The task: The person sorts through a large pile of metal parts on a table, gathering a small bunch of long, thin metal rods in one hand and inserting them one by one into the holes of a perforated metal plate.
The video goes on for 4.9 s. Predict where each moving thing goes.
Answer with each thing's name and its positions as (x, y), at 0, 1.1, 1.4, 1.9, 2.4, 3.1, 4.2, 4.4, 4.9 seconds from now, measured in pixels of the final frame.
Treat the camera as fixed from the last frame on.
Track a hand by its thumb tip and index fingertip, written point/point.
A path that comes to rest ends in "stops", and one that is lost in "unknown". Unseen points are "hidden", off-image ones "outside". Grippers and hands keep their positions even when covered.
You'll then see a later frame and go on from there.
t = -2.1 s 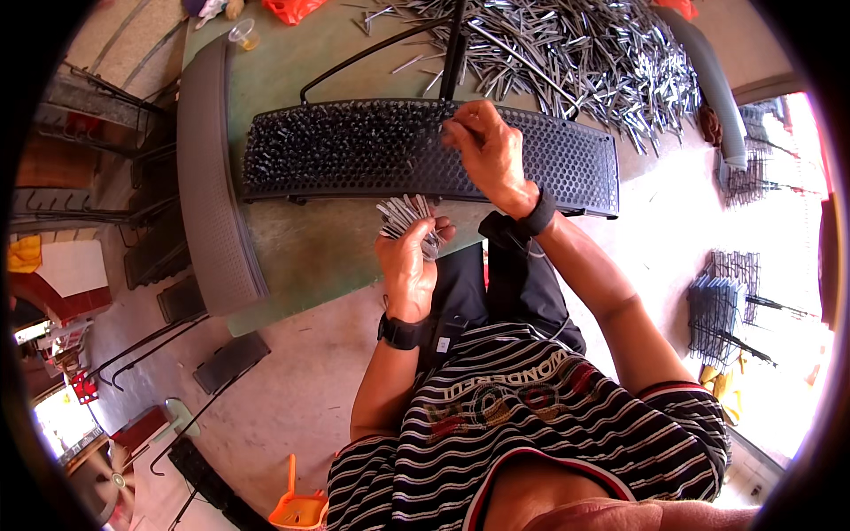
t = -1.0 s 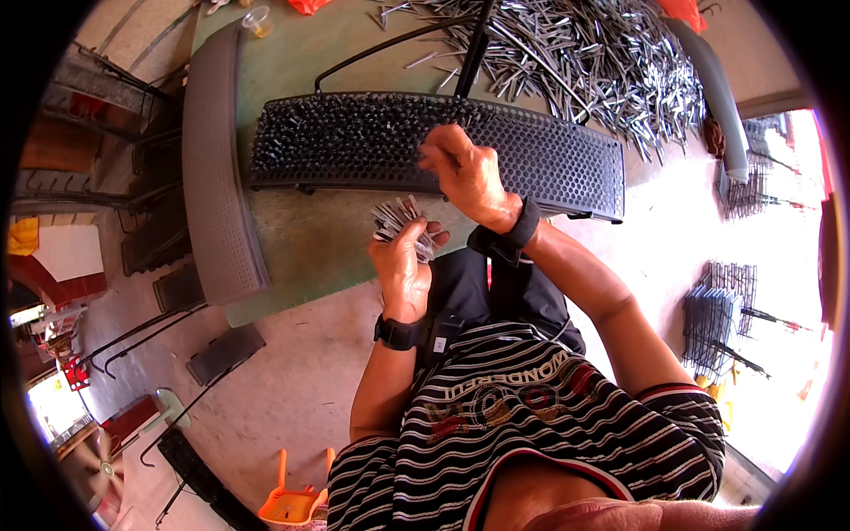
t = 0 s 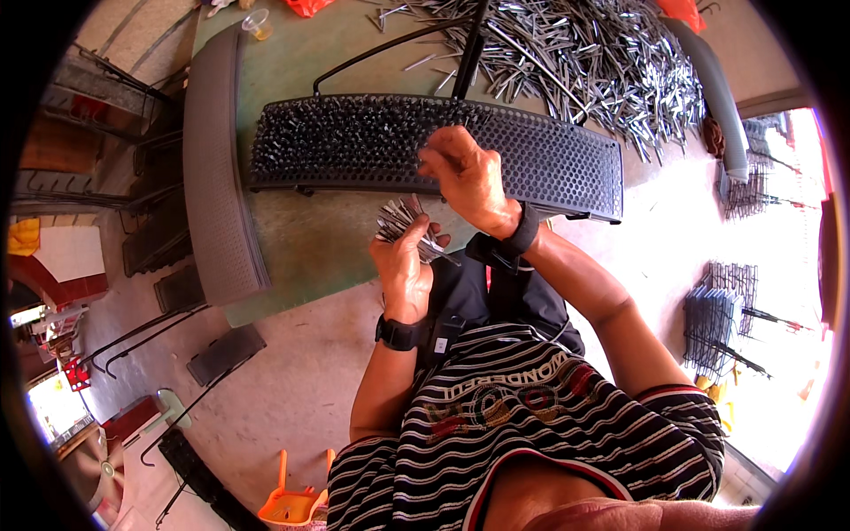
bunch of thin metal rods: (406, 227) (437, 213) (428, 214) (422, 217) (426, 218) (424, 214) (417, 219) stops
thin metal rod: hidden hidden hidden hidden hidden (448, 202) (447, 186) (434, 155) hidden
left hand: (425, 215)/(416, 206) (460, 212)/(454, 200) (451, 213)/(444, 201) (445, 214)/(437, 201) (452, 216)/(444, 207) (449, 210)/(440, 198) (439, 212)/(430, 201) stops
right hand: (426, 156)/(432, 143) (458, 183)/(453, 179) (476, 128)/(481, 119) (447, 142)/(450, 134) (460, 127)/(464, 120) (446, 183)/(448, 179) (452, 159)/(454, 159) (443, 145)/(446, 137) (433, 202)/(440, 194)

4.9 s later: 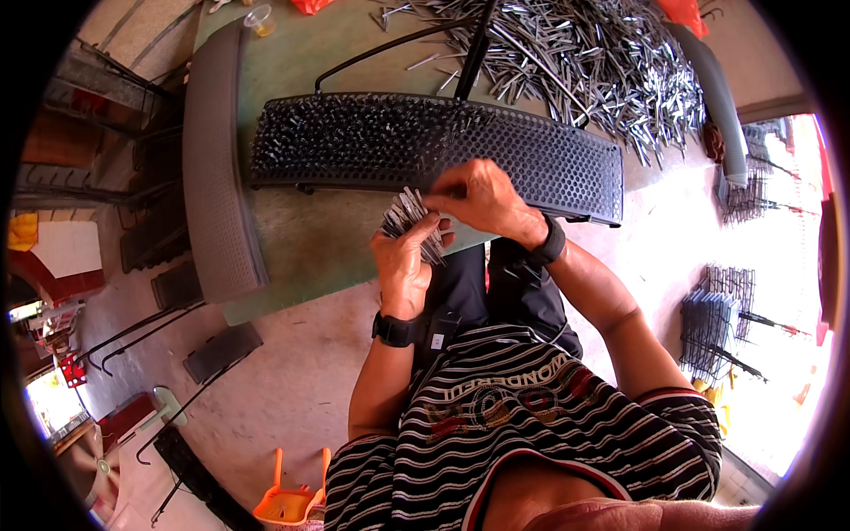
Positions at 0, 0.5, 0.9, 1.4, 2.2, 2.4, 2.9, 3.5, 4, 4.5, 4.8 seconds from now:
bunch of thin metal rods: (412, 220) (411, 223) (411, 222) (409, 226) (435, 214) (431, 214) (446, 205) (440, 205) (451, 200) (458, 186) (458, 184)
left hand: (435, 214)/(426, 201) (431, 217)/(424, 204) (431, 215)/(424, 204) (428, 223)/(424, 209) (455, 214)/(449, 196) (450, 213)/(445, 198) (466, 203)/(461, 188) (458, 200)/(454, 187) (469, 195)/(466, 187) (475, 181)/(472, 172) (475, 176)/(472, 169)
right hand: (434, 202)/(441, 194) (437, 151)/(440, 145) (435, 172)/(437, 165) (433, 160)/(436, 149) (491, 116)/(500, 113) (479, 120)/(484, 117) (484, 149)/(484, 150) (484, 128)/(488, 121) (490, 123)/(496, 113) (527, 108)/(523, 110) (512, 102)/(517, 98)

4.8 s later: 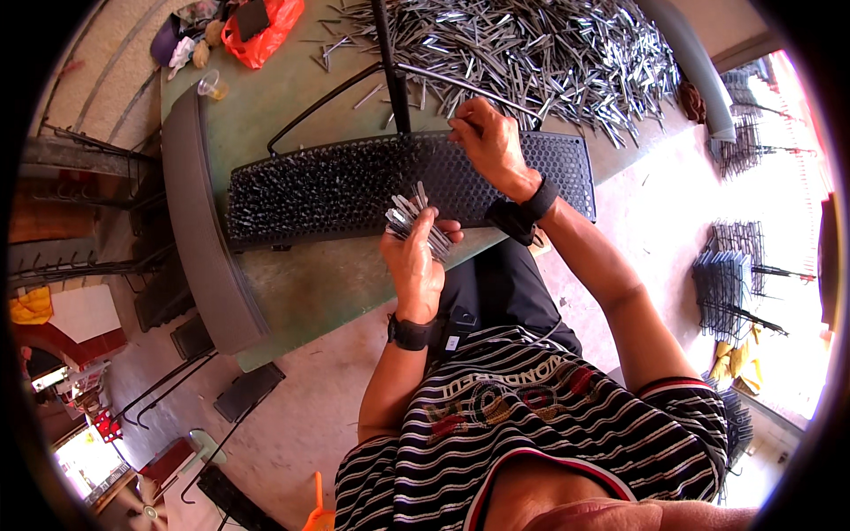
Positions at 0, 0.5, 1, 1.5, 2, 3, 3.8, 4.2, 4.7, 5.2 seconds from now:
bunch of thin metal rods: (414, 219) (421, 215) (433, 216) (420, 223) (416, 222) (422, 222) (418, 228) (414, 229) (422, 230) (412, 231)
left hand: (429, 209)/(426, 201) (436, 204)/(435, 199) (450, 205)/(451, 196) (440, 218)/(436, 202) (436, 216)/(431, 208) (445, 213)/(443, 204) (438, 223)/(434, 208) (430, 223)/(429, 212) (445, 224)/(443, 213) (431, 225)/(428, 211)
right hand: (455, 122)/(460, 117) (452, 124)/(453, 122) (448, 185)/(445, 185) (465, 131)/(464, 123) (462, 130)/(462, 121) (437, 208)/(440, 208) (453, 131)/(457, 122) (448, 130)/(454, 122) (430, 195)/(433, 193) (451, 131)/(451, 125)

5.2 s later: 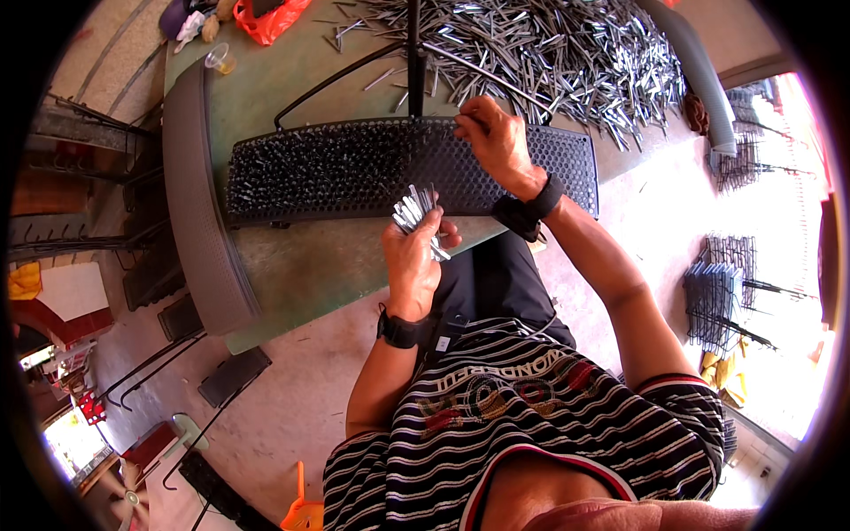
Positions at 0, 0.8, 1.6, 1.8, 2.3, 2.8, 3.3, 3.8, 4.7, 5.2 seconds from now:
left hand: (437, 210)/(434, 196) (430, 208)/(427, 196) (430, 208)/(426, 198) (429, 207)/(427, 201) (419, 216)/(418, 212) (430, 214)/(429, 207) (434, 220)/(431, 203) (429, 216)/(426, 205) stops
right hand: (462, 119)/(464, 113) (461, 126)/(463, 117) (447, 153)/(443, 151) (435, 177)/(442, 180) (435, 139)/(437, 132) (425, 201)/(426, 200) (489, 122)/(487, 120) (474, 127)/(471, 116) (479, 126)/(478, 125) (452, 140)/(453, 134)

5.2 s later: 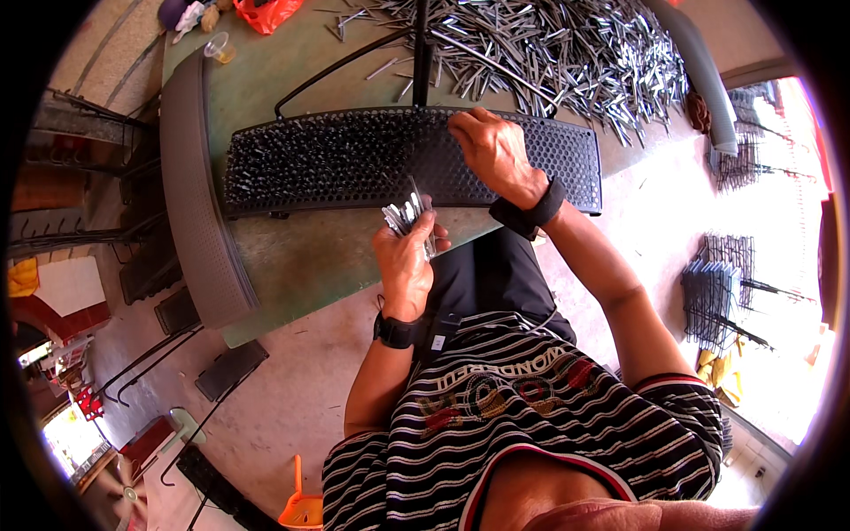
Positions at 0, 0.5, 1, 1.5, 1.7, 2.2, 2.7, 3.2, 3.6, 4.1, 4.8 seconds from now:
bunch of thin metal rods: (408, 218) (410, 220) (401, 222) (400, 220) (394, 222) (393, 221) (385, 224) (390, 223) (388, 224) (384, 225) (384, 229)
left hand: (431, 212)/(428, 200) (432, 219)/(430, 205) (425, 217)/(419, 205) (424, 216)/(418, 200) (418, 218)/(413, 202) (418, 214)/(412, 199) (406, 220)/(401, 206) stops
right hand: (457, 130)/(458, 124) (461, 124)/(464, 114) (433, 148)/(436, 139) (449, 133)/(450, 125) (436, 134)/(438, 129) (423, 202)/(423, 194) (428, 145)/(430, 137) (424, 154)/(426, 145) (429, 145)/(437, 139) (408, 163)/(416, 154) (415, 158)/(420, 152)

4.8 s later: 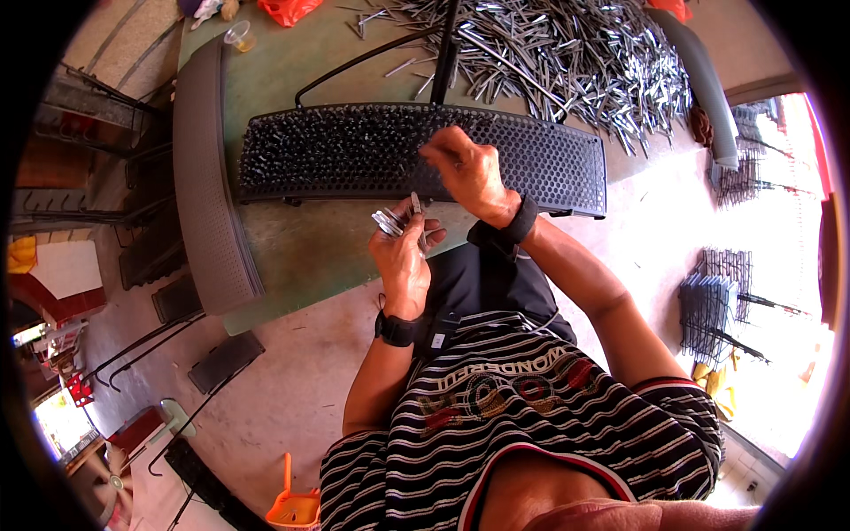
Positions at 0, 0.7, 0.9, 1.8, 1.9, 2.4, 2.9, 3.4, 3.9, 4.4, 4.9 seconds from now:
bunch of thin metal rods: (396, 222) (396, 224) (392, 224) (392, 222) (390, 222) (401, 217) (401, 225) (420, 210) (422, 207) (425, 207) (432, 228)
left hand: (418, 214)/(416, 202) (419, 215)/(417, 204) (416, 216)/(412, 204) (409, 218)/(410, 202) (408, 217)/(408, 201) (421, 215)/(417, 194) (411, 222)/(415, 211) (433, 205)/(431, 187) (426, 212)/(428, 200) (424, 213)/(426, 201) (434, 212)/(434, 201)
right hand: (430, 153)/(435, 148) (436, 158)/(439, 151) (428, 159)/(431, 151) (426, 165)/(430, 157) (421, 173)/(423, 165) (434, 179)/(435, 179) (411, 175)/(416, 168) (439, 186)/(441, 190) (460, 133)/(461, 125) (454, 141)/(447, 132) (446, 169)/(459, 165)

